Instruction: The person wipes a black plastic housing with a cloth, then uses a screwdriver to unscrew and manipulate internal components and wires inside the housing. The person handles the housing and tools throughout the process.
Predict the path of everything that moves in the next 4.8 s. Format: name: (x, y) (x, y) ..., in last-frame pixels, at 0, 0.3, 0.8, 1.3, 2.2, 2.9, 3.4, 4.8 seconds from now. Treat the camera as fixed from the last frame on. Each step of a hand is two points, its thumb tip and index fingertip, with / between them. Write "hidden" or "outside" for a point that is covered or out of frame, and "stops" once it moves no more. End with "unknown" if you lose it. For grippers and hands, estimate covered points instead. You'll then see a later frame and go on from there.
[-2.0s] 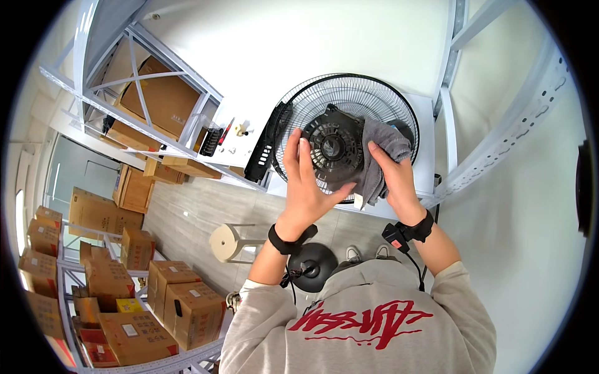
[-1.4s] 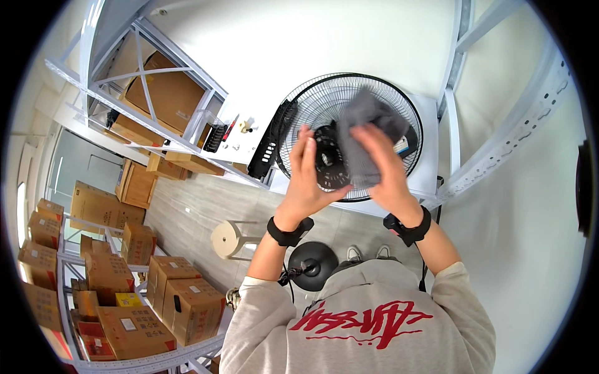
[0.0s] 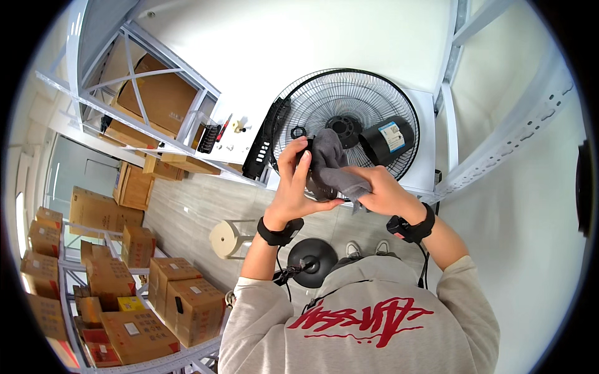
gray cloth: (333, 166) (336, 180) (335, 189) (360, 197) (409, 214) (380, 126) (378, 129) (399, 152)
round black vented motor cover: (316, 176) (317, 178) (307, 173) (307, 151) (309, 158) stops
black cylindrical plastic housing with label: (387, 140) (387, 140) (387, 140) (387, 140) (392, 141) (369, 152) (345, 161) (336, 140)
left hand: (341, 199)/(310, 150) (344, 212)/(302, 147) (330, 201)/(308, 145) (325, 166)/(315, 133) (391, 156)/(376, 122) (368, 170)/(361, 116) (356, 180)/(368, 137) (343, 138)/(315, 113)
right hand: (358, 190)/(337, 169) (349, 202)/(328, 172) (343, 211)/(333, 188) (369, 198)/(368, 189) (422, 211)/(425, 204) (381, 158)/(383, 124) (380, 138)/(384, 128) (374, 166)/(389, 136)

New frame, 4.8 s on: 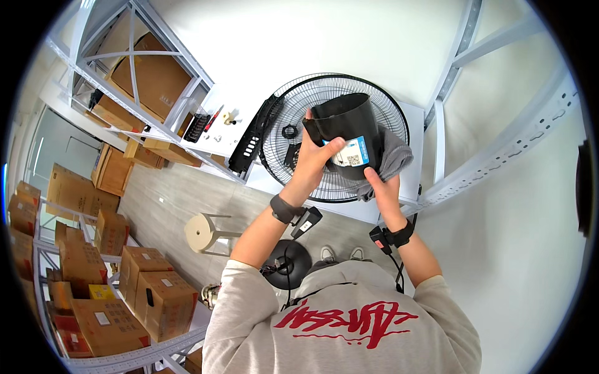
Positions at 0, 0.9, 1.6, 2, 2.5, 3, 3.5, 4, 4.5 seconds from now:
gray cloth: (391, 159) (403, 146) (398, 144) (396, 140) (379, 145) (376, 158) (374, 162) (377, 149) (383, 153)
black cylindrical plastic housing with label: (346, 136) (371, 148) (373, 158) (369, 142) (358, 145) (353, 145) (359, 145) (356, 148) (361, 154)
left hand: (341, 139)/(314, 112) (347, 159)/(331, 126) (347, 187)/(345, 138) (354, 171)/(331, 127) (339, 151)/(333, 135) (311, 142)/(328, 137) (323, 146)/(321, 131) (337, 154)/(324, 136) (337, 157)/(322, 137)
right hand: (366, 169)/(382, 143) (397, 155)/(389, 150) (403, 139)/(374, 134) (395, 142)/(382, 137) (376, 138)/(373, 130) (381, 141)/(357, 138) (373, 157)/(361, 156) (359, 161)/(388, 132) (390, 139)/(364, 139)

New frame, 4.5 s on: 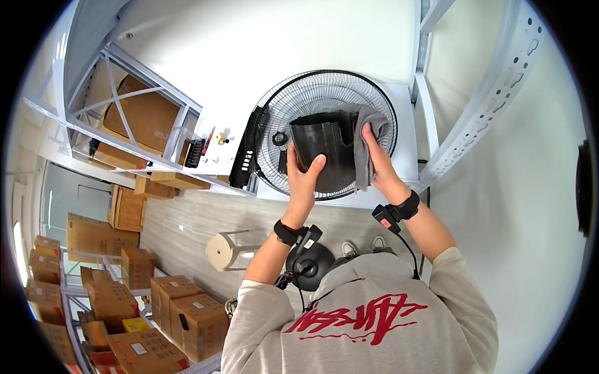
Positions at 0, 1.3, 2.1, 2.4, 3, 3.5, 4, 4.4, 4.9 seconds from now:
gray cloth: (366, 140) (362, 150) (340, 160) (347, 147) (344, 155) (355, 158) (370, 147) (342, 146) (349, 140)
black cylindrical plastic housing with label: (325, 150) (325, 151) (309, 136) (314, 142) (308, 133) (313, 126) (324, 133) (304, 132) (311, 137)
left hand: (319, 155)/(304, 138) (291, 151)/(304, 139) (322, 154)/(300, 136) (331, 157)/(301, 135) (327, 148)/(293, 130) (340, 153)/(286, 126) (307, 146)/(303, 136) (302, 149)/(294, 135) (290, 151)/(327, 137)
right hand: (369, 124)/(346, 130) (364, 133)/(349, 136) (337, 182)/(333, 146) (341, 171)/(341, 131) (339, 182)/(337, 139) (350, 152)/(351, 132) (360, 138)/(355, 131) (333, 177)/(335, 140) (333, 169)/(346, 135)

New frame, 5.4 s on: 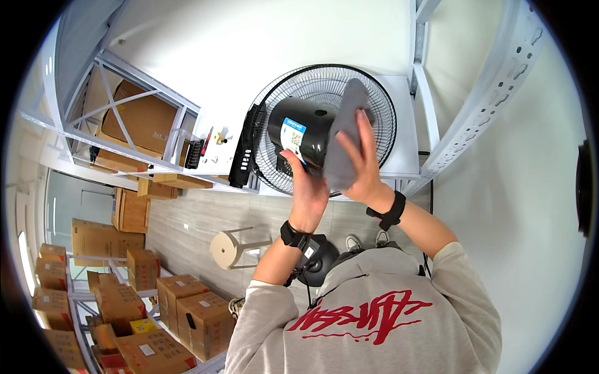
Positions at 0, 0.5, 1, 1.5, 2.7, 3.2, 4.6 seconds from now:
gray cloth: (344, 136) (340, 133) (345, 132) (369, 135) (352, 144) (341, 140) (349, 147)
black cylindrical plastic housing with label: (300, 131) (298, 131) (307, 129) (321, 141) (315, 141) (302, 133) (308, 140)
left hand: (282, 150)/(315, 134) (285, 154)/(299, 135) (321, 164)/(288, 133) (328, 187)/(292, 128) (323, 168)/(301, 133) (299, 147)/(303, 135) (325, 168)/(289, 137)
right hand: (331, 165)/(337, 130) (338, 159)/(335, 121) (330, 153)/(349, 101) (350, 137)/(351, 100) (340, 140)/(345, 130) (333, 174)/(338, 130) (336, 163)/(356, 115)

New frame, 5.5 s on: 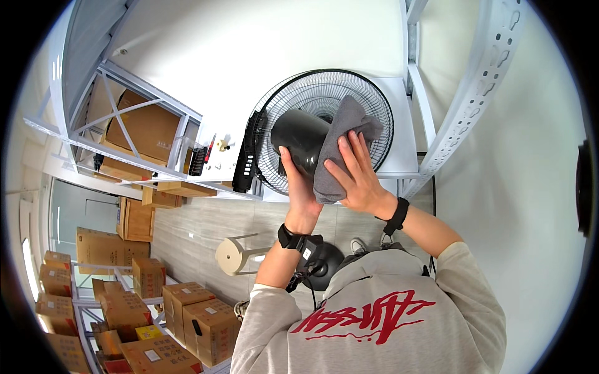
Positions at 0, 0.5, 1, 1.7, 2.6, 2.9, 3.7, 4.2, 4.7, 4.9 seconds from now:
gray cloth: (343, 145) (342, 143) (365, 145) (374, 148) (349, 159) (346, 160) (371, 147) (367, 143) (366, 154) (368, 148)
black cylindrical plastic housing with label: (300, 142) (304, 144) (330, 155) (332, 147) (302, 146) (307, 143) (330, 157) (327, 146) (313, 145) (321, 138)
left hand: (279, 149)/(313, 137) (282, 149)/(314, 135) (326, 171)/(307, 142) (341, 182)/(294, 136) (310, 174)/(311, 138) (303, 169)/(316, 137) (334, 179)/(314, 143) (333, 168)/(304, 140) (289, 158)/(299, 139) (300, 151)/(291, 136)
right hand: (332, 184)/(323, 162) (339, 174)/(334, 138) (359, 135)/(347, 113) (381, 129)/(360, 134) (355, 179)/(347, 152) (342, 190)/(326, 167) (365, 134)/(347, 136) (362, 133)/(357, 140) (380, 131)/(353, 131) (375, 128)/(353, 132)

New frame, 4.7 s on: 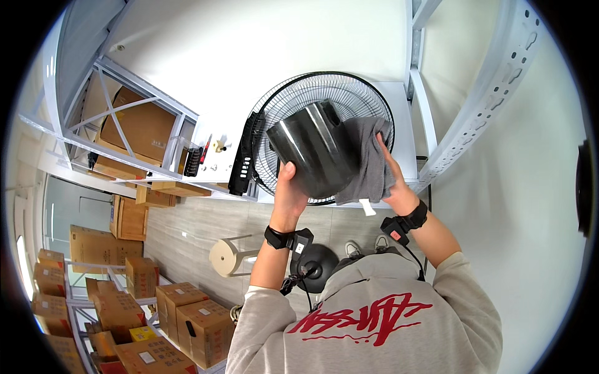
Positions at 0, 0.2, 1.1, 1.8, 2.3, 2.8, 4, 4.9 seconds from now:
gray cloth: (368, 161) (370, 154) (339, 156) (370, 154) (337, 166) (380, 186) (401, 173) (339, 214)
black cylindrical plastic housing with label: (314, 150) (322, 143) (307, 141) (297, 148) (296, 141) (326, 162) (346, 156) (334, 165)
left hand: (290, 163)/(298, 143) (300, 156)/(290, 140) (319, 160)/(289, 138) (289, 168)/(282, 138) (314, 175)/(279, 143) (346, 209)/(301, 155) (353, 170)/(337, 146) (323, 242)/(315, 218)
right hand: (383, 138)/(355, 137) (378, 135)/(355, 137) (332, 184)/(336, 145) (396, 130)/(363, 127) (364, 158)/(350, 127) (358, 177)/(352, 150) (393, 163)/(391, 144) (345, 196)/(343, 187)

